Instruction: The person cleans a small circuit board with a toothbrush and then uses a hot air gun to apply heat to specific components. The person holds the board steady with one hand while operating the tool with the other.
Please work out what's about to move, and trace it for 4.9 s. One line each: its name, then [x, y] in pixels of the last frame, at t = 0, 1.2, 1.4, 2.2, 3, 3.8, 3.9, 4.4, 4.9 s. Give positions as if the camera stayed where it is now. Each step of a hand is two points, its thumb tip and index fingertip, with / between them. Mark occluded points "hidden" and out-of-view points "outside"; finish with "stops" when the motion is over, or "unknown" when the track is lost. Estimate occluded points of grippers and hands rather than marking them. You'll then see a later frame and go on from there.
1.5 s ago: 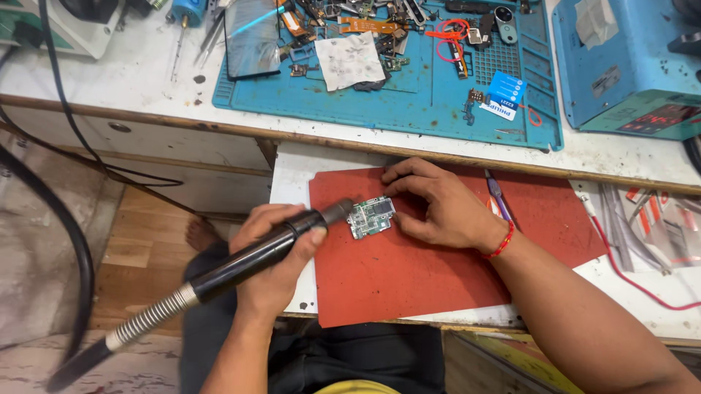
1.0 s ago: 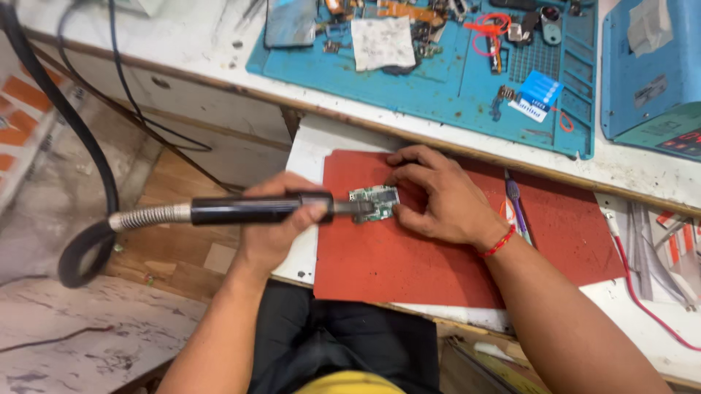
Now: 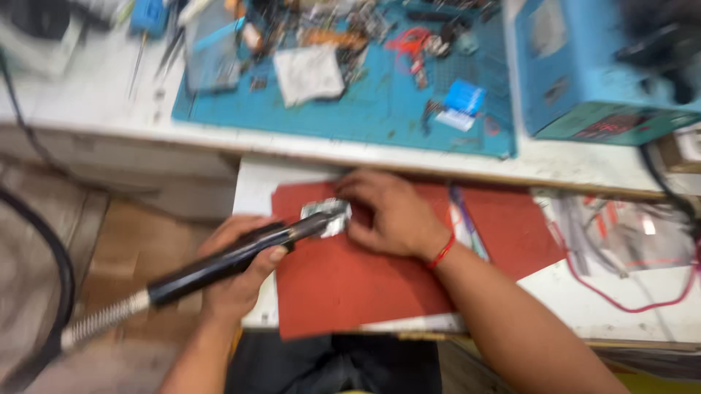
left hand: [280, 251]/[270, 231] [283, 263]/[275, 234] [287, 267]/[277, 236] [281, 252]/[269, 227] [287, 273]/[274, 231] [279, 255]/[264, 222] [282, 263]/[268, 226] [287, 271]/[276, 231] [288, 274]/[282, 238]
right hand: [353, 226]/[343, 200] [369, 232]/[356, 209] [370, 233]/[358, 209] [363, 237]/[347, 202] [357, 235]/[341, 197] [356, 229]/[345, 202] [355, 231]/[346, 205] stops

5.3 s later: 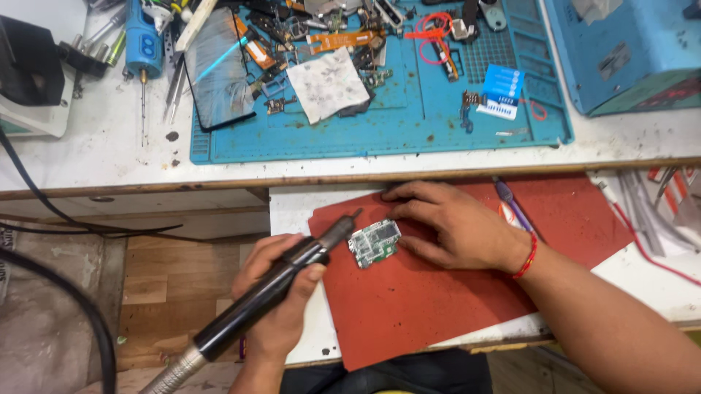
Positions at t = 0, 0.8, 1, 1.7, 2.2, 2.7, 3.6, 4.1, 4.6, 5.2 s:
black hot air gun with hose: [266, 294] [282, 310] [273, 304] [274, 299] [280, 314] [285, 320] [279, 319] [286, 323] [283, 324] [268, 298]
left hand: [331, 280]/[311, 256] [343, 295]/[322, 260] [340, 291]/[316, 259] [341, 289]/[321, 256] [342, 300]/[322, 266] [348, 304]/[326, 270] [338, 299]/[320, 270] [345, 309]/[328, 273] [345, 312]/[327, 270] [332, 282]/[320, 254]

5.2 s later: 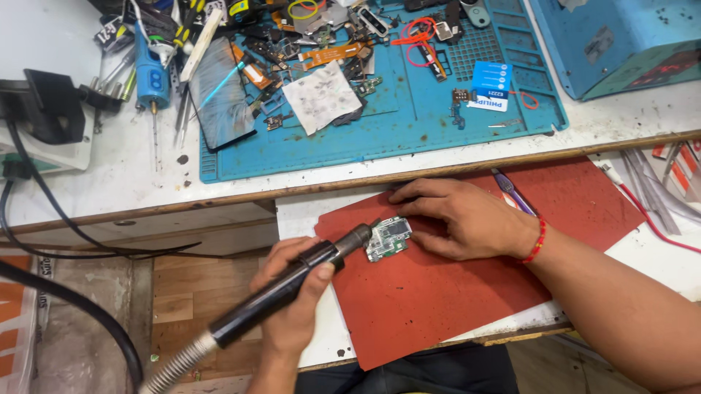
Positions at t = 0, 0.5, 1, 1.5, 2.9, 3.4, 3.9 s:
black hot air gun with hose: [278, 292] [289, 281] [293, 286] [296, 287] [289, 281] [293, 284] [307, 288]
left hand: [338, 275]/[326, 249] [345, 261]/[332, 238] [344, 262]/[332, 239] [344, 268]/[331, 241] [348, 262]/[333, 236] [350, 266]/[335, 241] [357, 276]/[346, 247]
right hand: [417, 238]/[398, 214] [419, 238]/[400, 214] [420, 238]/[402, 214] [423, 237]/[404, 214] [423, 239]/[403, 212] [425, 239]/[407, 214] [420, 253]/[400, 216]

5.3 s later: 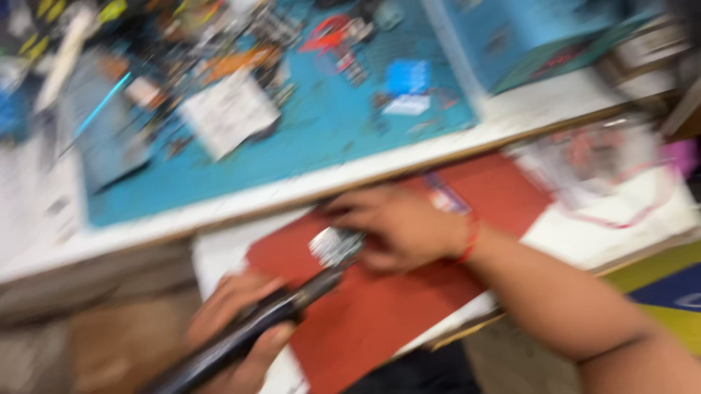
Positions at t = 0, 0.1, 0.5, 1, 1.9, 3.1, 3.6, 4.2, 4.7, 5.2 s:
black hot air gun with hose: [235, 339] [237, 308] [252, 305] [233, 300] [247, 330] [243, 326] [243, 329] [224, 329] stops
left hand: [280, 324]/[264, 287] [276, 314]/[255, 283] [271, 309]/[251, 279] [258, 301]/[240, 274] [278, 312]/[267, 283] [281, 306]/[271, 279] [285, 310]/[269, 276] [290, 298]/[275, 273] [291, 293]/[274, 271] [288, 295]/[264, 268]

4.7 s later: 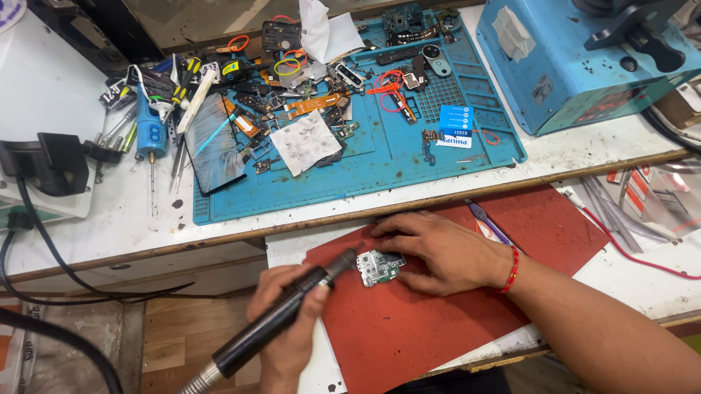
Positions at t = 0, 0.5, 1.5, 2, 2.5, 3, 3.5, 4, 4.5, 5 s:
black hot air gun with hose: [276, 318] [274, 320] [290, 326] [286, 333] [274, 329] [278, 322] [274, 322] [279, 326] [289, 337] [282, 332]
left hand: [333, 299]/[320, 280] [330, 300]/[313, 276] [340, 310]/[326, 281] [335, 314]/[320, 285] [328, 304]/[317, 283] [338, 306]/[324, 282] [335, 302]/[316, 276] [328, 306]/[314, 282] [337, 319]/[320, 290] [338, 306]/[320, 282]
right hand: [404, 277]/[377, 247] [402, 272]/[383, 247] [400, 270]/[379, 246] [403, 267]/[383, 244] [403, 261]/[378, 242] [405, 267]/[378, 242] [403, 269]/[378, 242] [405, 271]/[376, 242] [407, 280]/[379, 249] [407, 274]/[378, 246]

